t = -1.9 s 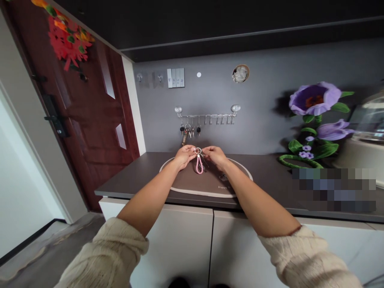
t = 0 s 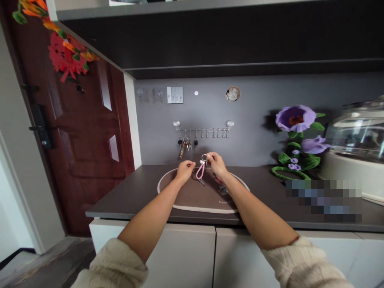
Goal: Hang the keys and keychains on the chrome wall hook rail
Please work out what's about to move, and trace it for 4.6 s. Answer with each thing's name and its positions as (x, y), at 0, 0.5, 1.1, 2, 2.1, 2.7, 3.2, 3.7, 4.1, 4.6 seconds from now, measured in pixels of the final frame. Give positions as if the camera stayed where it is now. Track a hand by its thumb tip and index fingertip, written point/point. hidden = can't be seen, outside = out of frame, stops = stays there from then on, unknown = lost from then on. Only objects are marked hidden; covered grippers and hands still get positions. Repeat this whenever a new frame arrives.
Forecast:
pink loop keychain with keys: (201, 169) (202, 150) (200, 146) hidden hidden (200, 148) stops
small silver keys on a ring: (202, 182) (202, 182) (202, 182) (202, 182) (202, 182) (202, 182) (200, 180) (198, 177) (198, 172) (197, 171)
left hand: (196, 163)/(196, 166) (196, 163)/(196, 166) (195, 163)/(196, 166) (193, 164)/(194, 166) (193, 165)/(195, 166) (197, 173)/(198, 174) (198, 175)/(198, 176) (197, 169)/(197, 171) (196, 166)/(196, 167) (197, 164)/(196, 166)
right hand: (207, 154)/(206, 156) (208, 138)/(207, 140) (206, 135)/(204, 137) unknown

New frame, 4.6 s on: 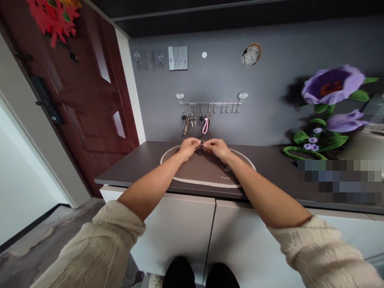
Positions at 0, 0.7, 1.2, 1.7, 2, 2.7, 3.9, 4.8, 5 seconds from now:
small silver keys on a ring: (201, 147) (207, 142) (216, 131) (216, 118) stops
left hand: (201, 141)/(201, 142) (206, 137)/(205, 138) (208, 132)/(208, 133) (208, 141)/(208, 143) (207, 141)/(208, 143) (207, 141)/(208, 143) (219, 152)/(218, 154) (222, 152)/(221, 152) (220, 149)/(219, 148)
right hand: (203, 144)/(203, 145) (208, 137)/(208, 138) (218, 126)/(218, 128) (220, 112)/(220, 112) (218, 112)/(218, 112) (217, 117)/(216, 117) (225, 144)/(225, 141) (226, 149)/(223, 148) (226, 149)/(222, 148)

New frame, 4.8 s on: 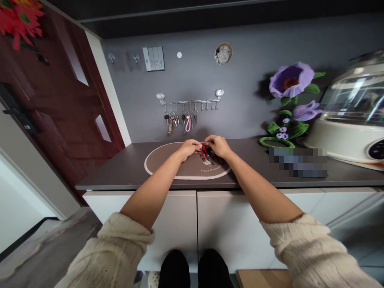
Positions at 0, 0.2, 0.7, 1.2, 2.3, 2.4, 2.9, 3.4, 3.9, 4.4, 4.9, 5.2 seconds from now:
red strap keychain with keys: (205, 151) (203, 150) (197, 145) (195, 141) (202, 141) (202, 137) (201, 123) (202, 116) (203, 115) (203, 117) stops
left hand: (203, 147)/(202, 147) (201, 144)/(200, 143) (194, 138)/(194, 137) (189, 135)/(189, 134) (200, 138)/(199, 138) (202, 138)/(200, 138) (201, 126)/(200, 126) (196, 131)/(196, 133) (195, 132)/(196, 133) (194, 131)/(195, 133) (195, 134)/(196, 135) (197, 139)/(198, 139)
right hand: (207, 144)/(204, 143) (207, 143)/(204, 143) (205, 144)/(202, 143) (200, 145)/(199, 146) (205, 131)/(205, 134) (205, 129)/(204, 131) (203, 113)/(203, 116) (205, 107)/(204, 109) (207, 108)/(205, 108) (206, 110)/(205, 110) (206, 113)/(205, 113) (205, 121)/(204, 122)

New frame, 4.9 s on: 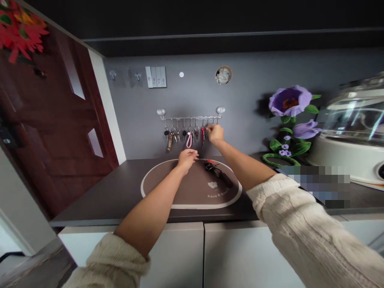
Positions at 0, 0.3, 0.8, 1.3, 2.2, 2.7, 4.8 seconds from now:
key bunch with brown leather strap: (218, 173) (218, 173) (218, 173) (219, 176) (217, 173) (216, 170) (212, 138)
left hand: (197, 152)/(197, 153) (199, 157)/(200, 157) (203, 165)/(203, 165) (204, 167)/(204, 166) (208, 161)/(208, 161) (210, 159)/(209, 160) (199, 150)/(200, 151)
right hand: (207, 129)/(205, 129) (207, 138)/(205, 139) (211, 165)/(209, 163) (210, 168)/(209, 166) (209, 157)/(210, 159) (211, 154)/(211, 156) (213, 126)/(213, 126)

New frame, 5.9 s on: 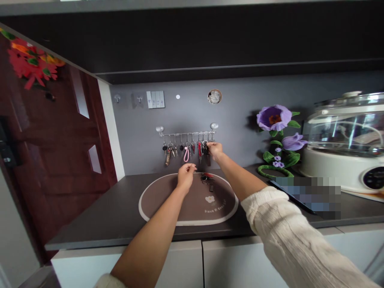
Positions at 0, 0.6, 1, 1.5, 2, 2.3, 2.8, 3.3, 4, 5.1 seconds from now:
black key with metal clasp: (208, 183) (208, 183) (208, 183) (208, 183) (205, 183) (204, 182) (205, 181) (203, 177) (206, 175) (210, 149)
left hand: (194, 165)/(196, 166) (194, 167)/(196, 167) (193, 168)/(195, 168) (195, 172)/(197, 172) (195, 173)/(197, 172) (196, 173)/(198, 171) (200, 174)/(202, 174) (201, 170)/(200, 170) (202, 170)/(201, 167) (198, 169)/(199, 169)
right hand: (206, 143)/(207, 144) (207, 148)/(207, 146) (207, 159)/(206, 158) (205, 176)/(207, 178) (205, 177)/(206, 180) (204, 175)/(205, 177) (204, 170)/(204, 171) (202, 169)/(202, 170) (207, 163)/(208, 166) (211, 141)/(211, 141)

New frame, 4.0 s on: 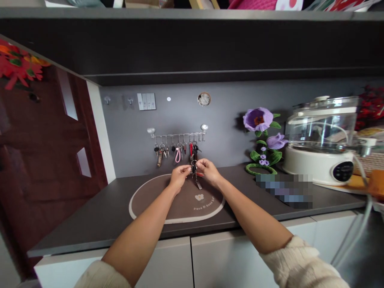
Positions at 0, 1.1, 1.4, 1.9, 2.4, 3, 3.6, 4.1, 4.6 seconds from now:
black key with metal clasp: (195, 174) (200, 149) stops
small key with thin red tag: (197, 174) (197, 174) (197, 174) (197, 174) (197, 174) (192, 175) (194, 175) (190, 173) (189, 173)
left hand: (192, 169)/(192, 166) (188, 168)/(189, 169) (188, 168)/(189, 169) (187, 168)/(189, 168) (186, 170)/(187, 169) (184, 171)/(186, 170) (184, 172)/(186, 171) (186, 172)/(187, 170) (189, 171)/(190, 172)
right hand: (197, 162)/(198, 165) (202, 141)/(201, 141) (202, 144)/(201, 144) (203, 150)/(202, 149) (200, 164)/(198, 163) (191, 175)/(194, 174) (193, 174)/(193, 174) (192, 170)/(192, 171) (189, 168)/(189, 168)

